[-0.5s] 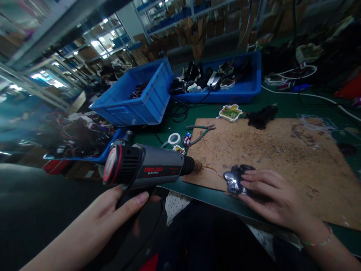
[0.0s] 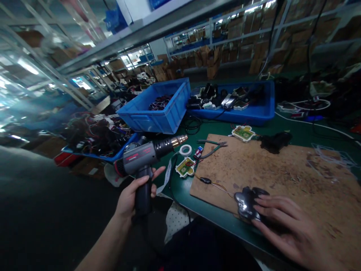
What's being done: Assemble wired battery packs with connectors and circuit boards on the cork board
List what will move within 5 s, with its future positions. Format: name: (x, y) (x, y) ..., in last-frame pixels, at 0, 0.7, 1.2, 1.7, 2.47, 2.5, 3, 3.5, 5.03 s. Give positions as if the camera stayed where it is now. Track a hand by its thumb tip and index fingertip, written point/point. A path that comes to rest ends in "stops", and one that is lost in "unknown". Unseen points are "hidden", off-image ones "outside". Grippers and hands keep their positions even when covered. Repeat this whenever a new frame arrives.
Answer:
gray heat gun: (142, 157) (151, 150) stops
green-handled pliers: (214, 147) (214, 147) (216, 146) (226, 147) (229, 144) (227, 144) (193, 185) (194, 185) (205, 188)
left hand: (151, 177)/(155, 170) (154, 157)/(152, 162) (213, 157)/(214, 143) (224, 154)/(225, 147) (227, 153)/(229, 142) (225, 153)/(227, 140) (193, 195)/(196, 180) (197, 192)/(197, 178) (205, 204)/(209, 182)

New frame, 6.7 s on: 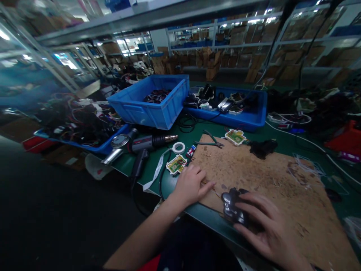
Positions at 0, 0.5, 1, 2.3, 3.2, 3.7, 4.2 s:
black plastic housing with wires: (236, 205) (235, 205) (229, 203) (263, 148) (260, 149) stops
circuit board in white case: (177, 164) (177, 164) (178, 167) hidden (224, 135) stops
circuit board in white case: hidden hidden hidden hidden (241, 97) (241, 97) (237, 60)
left hand: (215, 184)/(204, 182) (207, 190)/(197, 189) (176, 174)/(170, 157) unknown
right hand: (239, 224)/(237, 205) (236, 222)/(233, 203) (232, 219)/(237, 187) (265, 152)/(287, 142) unknown

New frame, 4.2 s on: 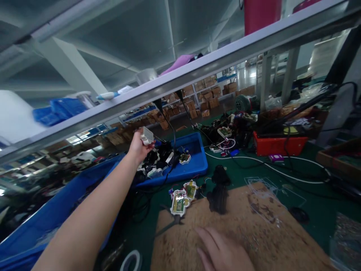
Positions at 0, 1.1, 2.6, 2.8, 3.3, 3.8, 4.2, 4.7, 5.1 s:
circuit board in white case: (147, 136) outside outside outside outside outside outside outside outside
black plastic housing with wires: (164, 153) (157, 235) (161, 246) stops
left hand: (142, 130)/(152, 133) outside outside outside outside outside outside outside outside

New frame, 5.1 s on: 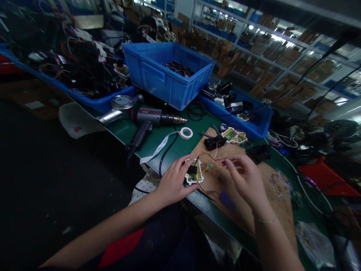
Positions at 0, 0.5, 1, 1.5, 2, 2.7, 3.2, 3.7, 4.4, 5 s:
circuit board in white case: (193, 172) (193, 171) (194, 171) (195, 170) (198, 169) (177, 150) (173, 149) (172, 144) (164, 155) (180, 152)
blue battery pack: (227, 201) (227, 201) (227, 201) (227, 201) (229, 200) (204, 192) (183, 186) (170, 191) (124, 152) (167, 144)
black plastic housing with wires: (214, 142) (214, 142) (214, 142) (214, 142) (214, 142) (214, 142) (214, 142) (214, 142) (218, 154) (228, 183)
pink wire connector: (224, 163) (214, 155) (217, 159) (254, 204) hidden hidden (198, 175) (169, 170) (113, 123) (201, 144)
left hand: (198, 185)/(196, 159) (197, 182)/(192, 156) (198, 182)/(192, 157) (200, 179)/(192, 154) (202, 179)/(195, 152) (186, 154)/(176, 132) (174, 157)/(176, 137) (178, 171)/(179, 163) (127, 131)/(136, 131) (189, 135)/(192, 137)
right hand: (226, 161)/(225, 162) (223, 163)/(223, 162) (217, 162)/(219, 161) (248, 204)/(252, 207) (219, 199)/(228, 175) (184, 179)/(182, 189) (188, 155)/(187, 161) unknown

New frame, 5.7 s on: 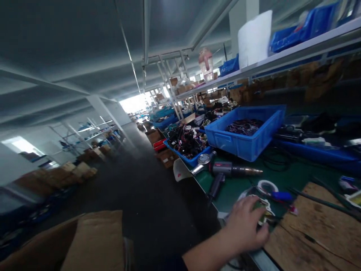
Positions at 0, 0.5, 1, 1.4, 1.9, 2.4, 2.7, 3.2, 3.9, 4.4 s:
circuit board in white case: (264, 212) (258, 205) (258, 209) (258, 208) (260, 204) (262, 204) (266, 205) stops
left hand: (272, 230)/(271, 210) (280, 237)/(288, 223) (266, 220)/(263, 195) (267, 224)/(267, 211) (273, 226)/(280, 219) (281, 239)/(282, 230) (282, 238)/(287, 229) (297, 252)/(301, 242) (291, 255)/(294, 247) (290, 256)/(291, 248)

